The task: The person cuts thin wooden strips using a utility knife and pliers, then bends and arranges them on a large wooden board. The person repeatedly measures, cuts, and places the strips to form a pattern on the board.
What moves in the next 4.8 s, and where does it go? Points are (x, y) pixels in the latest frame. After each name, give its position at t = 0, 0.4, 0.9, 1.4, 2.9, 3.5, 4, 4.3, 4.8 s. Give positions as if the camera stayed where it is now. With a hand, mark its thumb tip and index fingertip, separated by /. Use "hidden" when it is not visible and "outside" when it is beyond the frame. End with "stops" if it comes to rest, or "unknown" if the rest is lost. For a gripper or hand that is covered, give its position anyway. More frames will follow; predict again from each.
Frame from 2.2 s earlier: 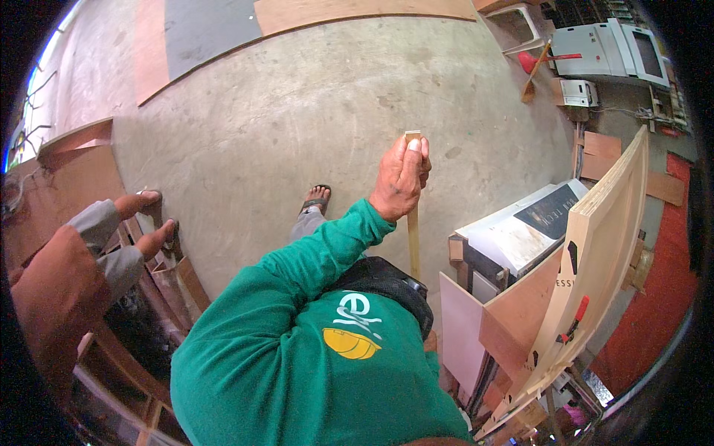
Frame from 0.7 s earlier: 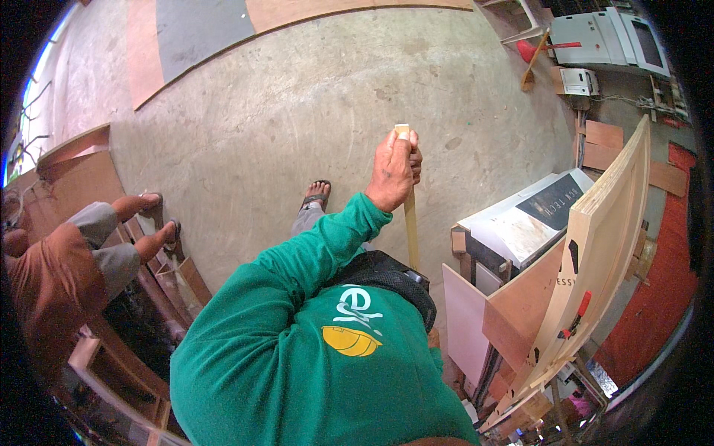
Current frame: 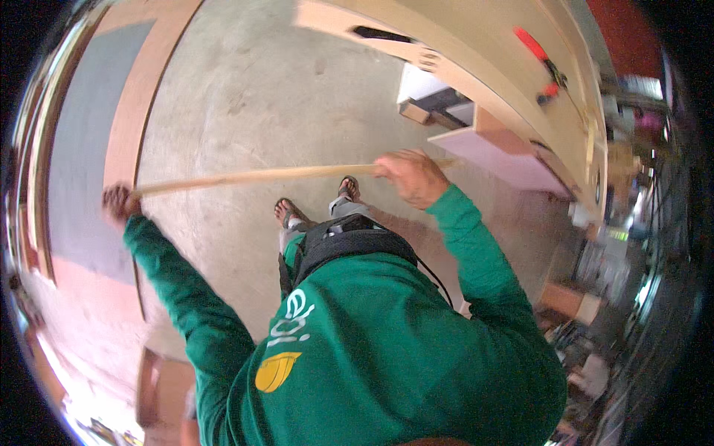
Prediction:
thin wooden strip: (279, 173) (252, 188) (248, 195) (249, 202) (437, 190) (429, 184) (422, 183) (448, 181) (446, 192)
left hand: (119, 187)/(117, 183) (100, 228)/(101, 232) (106, 236)/(102, 239) (81, 248)/(84, 256) (419, 202)/(399, 215) (411, 200)/(392, 214) (403, 199)/(388, 211) (447, 190)/(434, 195) (443, 165)/(431, 175)
right hand: (385, 175)/(380, 170) (354, 189)/(354, 184) (349, 203)/(352, 193) (363, 199)/(359, 195) (475, 195)/(459, 189) (463, 176)/(447, 177) (452, 173)/(439, 175) (459, 183)/(449, 184) (578, 212)/(576, 204)

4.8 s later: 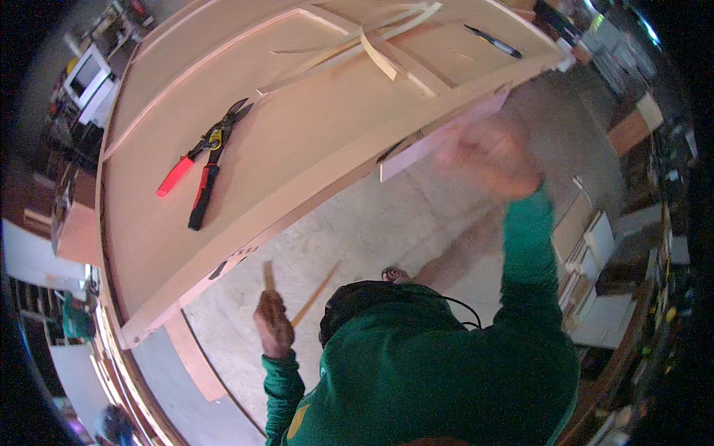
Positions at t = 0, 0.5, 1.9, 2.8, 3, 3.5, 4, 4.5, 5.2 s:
thin wooden strip: (310, 301) (245, 357) outside outside hidden hidden hidden hidden hidden
black and yellow utility knife: (494, 42) hidden (165, 363) outside outside hidden hidden hidden hidden
left hand: (274, 296)/(282, 305) (257, 365)/(263, 363) outside unknown
right hand: (447, 152)/(440, 144) (336, 73)/(337, 67) (171, 351)/(173, 351) outside outside unknown

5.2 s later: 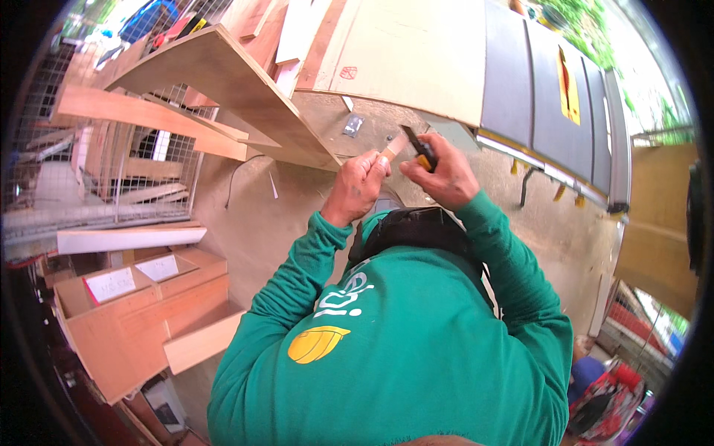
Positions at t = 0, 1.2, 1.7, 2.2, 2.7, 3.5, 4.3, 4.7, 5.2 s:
thin wooden strip: (393, 148) (363, 99) stops
black and yellow utility knife: (422, 151) (374, 90) (372, 91) (372, 93) (373, 95) (378, 97) (374, 90) stops
left hand: (383, 159)/(381, 175) (359, 98)/(363, 112) (360, 99)/(364, 114) (360, 98)/(363, 114) (361, 100)/(365, 117) (359, 97)/(365, 113) (360, 98)/(364, 111) unknown
right hand: (409, 164)/(416, 150) (380, 93)/(372, 88) (379, 95)/(369, 89) (379, 97)/(371, 90) (381, 98)/(372, 92) (386, 100)/(377, 95) (379, 92)/(372, 87) stops

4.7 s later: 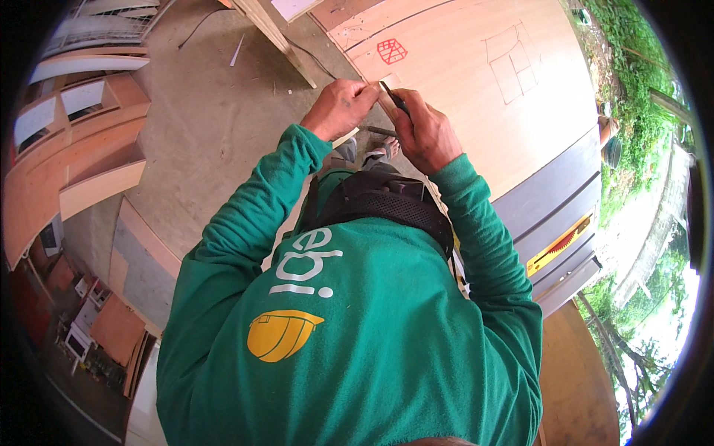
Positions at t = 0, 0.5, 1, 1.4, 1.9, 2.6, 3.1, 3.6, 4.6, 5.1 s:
thin wooden strip: (381, 87) (379, 87) (381, 84) (380, 86) (381, 85) (382, 86) (381, 86) (382, 86) (384, 85) (394, 130)
black and yellow utility knife: (398, 103) (397, 104) (399, 107) (401, 112) (403, 113) (408, 114) (399, 103) (399, 106) (407, 117) (444, 114)
right hand: (400, 113)/(399, 96) (399, 112)/(398, 100) (400, 116)/(399, 103) (399, 121)/(401, 109) (403, 123)/(402, 110) (412, 126)/(410, 110) (398, 110)/(399, 96) (397, 113)/(397, 97) (408, 123)/(411, 108) (416, 118)/(404, 98)

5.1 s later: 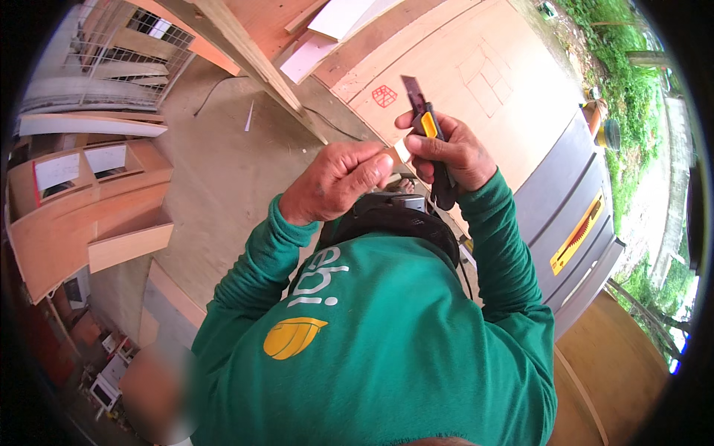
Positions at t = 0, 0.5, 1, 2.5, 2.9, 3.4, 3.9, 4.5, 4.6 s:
thin wooden strip: (394, 154) (361, 185) (274, 270) (132, 381) (119, 373) (95, 363) (65, 328) (53, 301) (54, 301)
thin wooden strip: hidden hidden hidden (134, 384) (123, 377) (97, 359) (63, 322) (54, 297) (54, 296)
black and yellow utility knife: (430, 134) (453, 101) (377, 181) (173, 199) (102, 290) (96, 352) (64, 328) (49, 296) (49, 295)
left hand: (389, 160)/(381, 183) (356, 189)/(343, 212) (273, 281)/(281, 286) (126, 394)/(125, 391) (119, 387)/(119, 386) (89, 370)/(89, 367) (81, 332)/(81, 330) (63, 307)/(65, 305) (62, 307)/(64, 305)
right hand: (408, 142)/(398, 130) (414, 114)/(415, 91) (358, 198)/(363, 186) (177, 209)/(182, 207) (107, 297)/(108, 293) (101, 359)/(100, 356) (65, 334)/(67, 332) (49, 301)/(51, 298) (49, 299)/(50, 297)

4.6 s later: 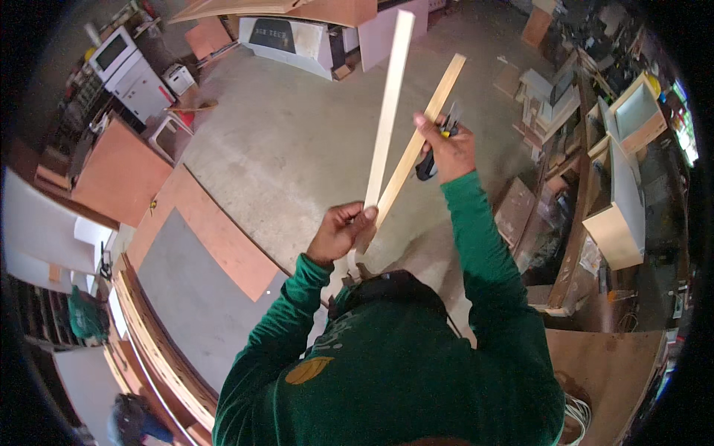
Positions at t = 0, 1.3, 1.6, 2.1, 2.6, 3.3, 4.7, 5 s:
thin wooden strip: (385, 128) (248, 8) outside outside outside outside outside outside
thin wooden strip: (413, 154) (444, 34) outside outside (278, 0) stops
black and yellow utility knife: (440, 142) hidden hidden outside outside outside hidden outside
left hand: (371, 211)/(374, 223) (253, 9)/(244, 12) outside/(235, 1) outside outside outside outside outside
right hand: (419, 119)/(419, 126) outside outside outside outside outside outside outside

